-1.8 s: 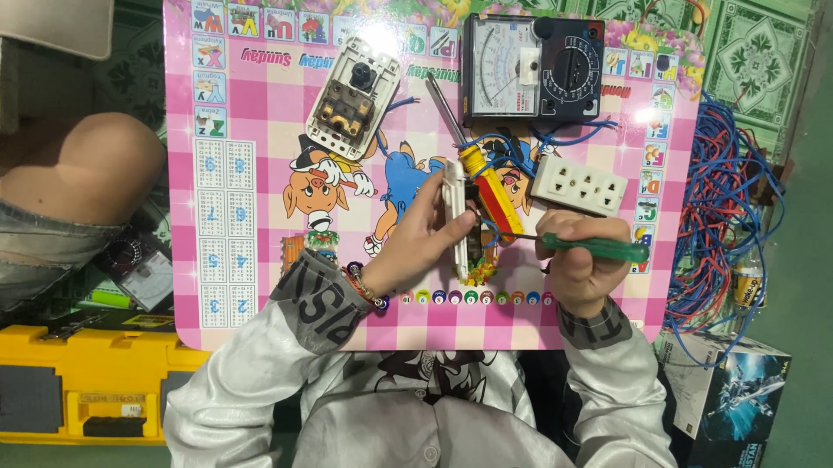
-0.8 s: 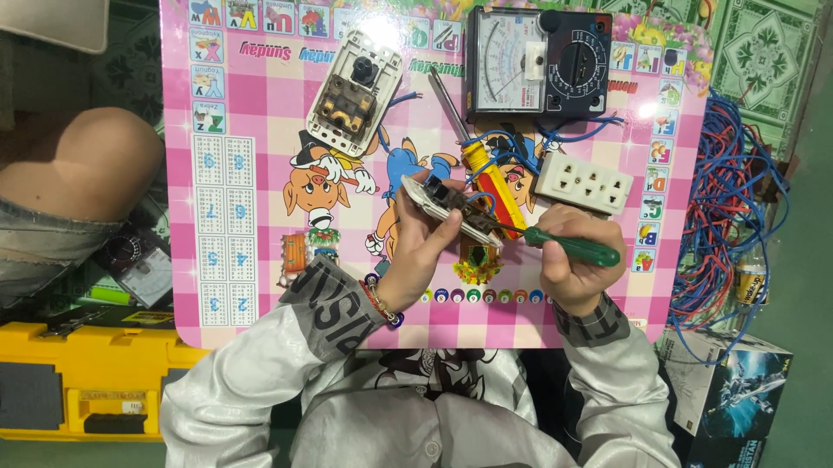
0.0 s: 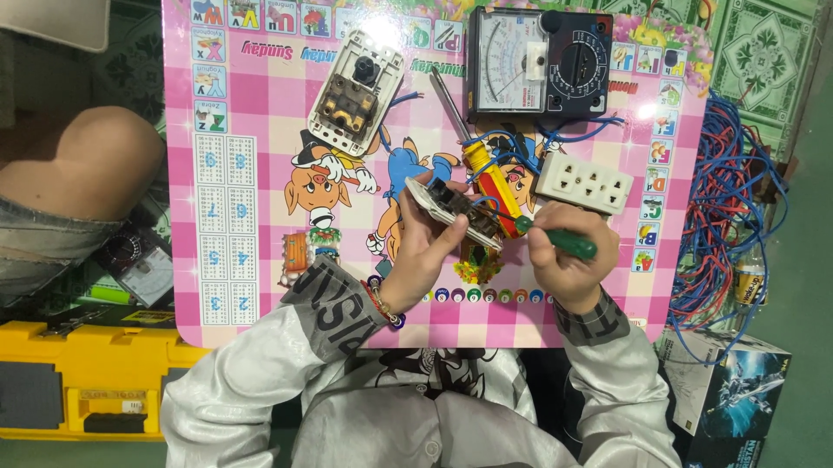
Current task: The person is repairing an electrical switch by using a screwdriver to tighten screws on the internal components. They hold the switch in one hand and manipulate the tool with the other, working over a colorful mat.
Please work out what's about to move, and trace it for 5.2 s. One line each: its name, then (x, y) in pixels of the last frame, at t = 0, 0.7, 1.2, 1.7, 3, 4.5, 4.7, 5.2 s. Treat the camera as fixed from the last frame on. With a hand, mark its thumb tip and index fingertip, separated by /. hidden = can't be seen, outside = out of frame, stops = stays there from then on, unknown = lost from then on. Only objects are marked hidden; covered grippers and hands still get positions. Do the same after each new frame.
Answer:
white electrical switch with dark internals: (453, 213) (448, 208) (447, 207) (448, 208) (448, 208) (416, 185) stops
green-handled screwdriver: (539, 233) (537, 251) (542, 247) (544, 243) (545, 247) (516, 239) (508, 246) (508, 246)
left hand: (461, 219)/(431, 175) (453, 212)/(422, 176) (454, 212)/(422, 176) (458, 214)/(426, 177) (456, 215)/(426, 175) (446, 202)/(391, 142) (431, 203)/(388, 143) (431, 204)/(388, 145)
right hand: (535, 226)/(545, 224) (534, 250)/(542, 247) (539, 244)/(545, 244) (542, 241)/(546, 240) (546, 245)/(560, 248) (509, 242)/(519, 241) (500, 250)/(508, 251) (498, 250)/(509, 251)

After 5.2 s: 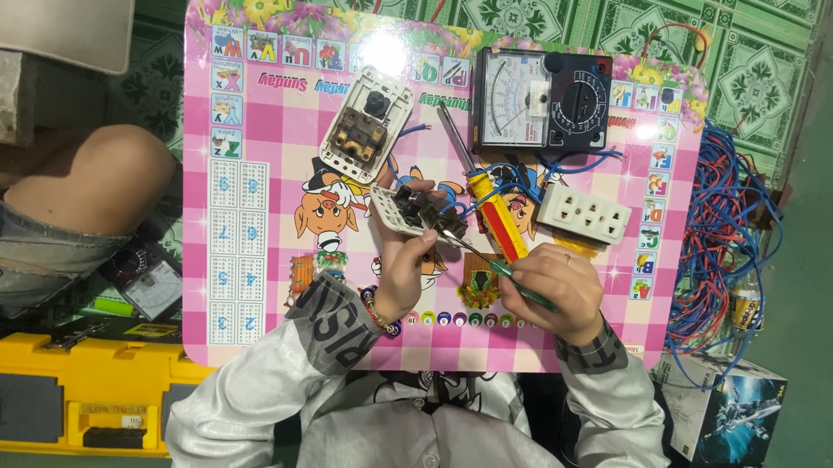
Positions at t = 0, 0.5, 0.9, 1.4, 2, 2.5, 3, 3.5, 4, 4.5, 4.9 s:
white electrical switch with dark internals: (418, 214) (422, 214) (428, 215) (430, 222) (444, 230) (464, 246) (465, 247) (457, 243) (461, 248) (463, 250) (450, 234)
green-handled screwdriver: (509, 276) (511, 273) (511, 274) (535, 249) (550, 239) (514, 275) (514, 268) (553, 222) (580, 280) (557, 296) (562, 236)
left hand: (435, 233)/(394, 174) (444, 230)/(396, 170) (448, 234)/(398, 166) (441, 231)/(408, 170) (446, 238)/(435, 180) (474, 247)/(468, 183) (477, 250)/(460, 189) (464, 234)/(460, 189) (467, 239)/(464, 200) (481, 243)/(468, 200) (456, 221)/(448, 180)
right hand: (499, 279)/(510, 281) (501, 270)/(513, 279) (508, 278)/(519, 287) (531, 256)/(551, 246) (526, 248)/(532, 222) (475, 270)/(478, 259) (481, 265)/(483, 257) (547, 245)/(571, 223) (581, 297)/(576, 274) (563, 297)/(554, 290) (590, 239)/(564, 233)

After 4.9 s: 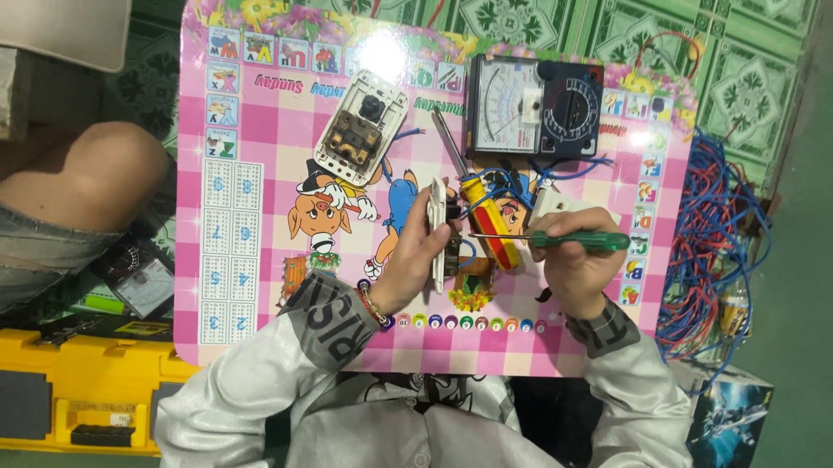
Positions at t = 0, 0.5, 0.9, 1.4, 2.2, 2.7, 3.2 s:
green-handled screwdriver: (552, 239) (544, 268) (538, 265) (524, 271) (516, 259) (517, 251) (511, 256)
right hand: (578, 243)/(554, 236) (564, 268)/(535, 262) (553, 271)/(525, 262) (520, 278)/(509, 268) (514, 265)/(527, 249) (510, 251)/(520, 252) (505, 259)/(518, 264)

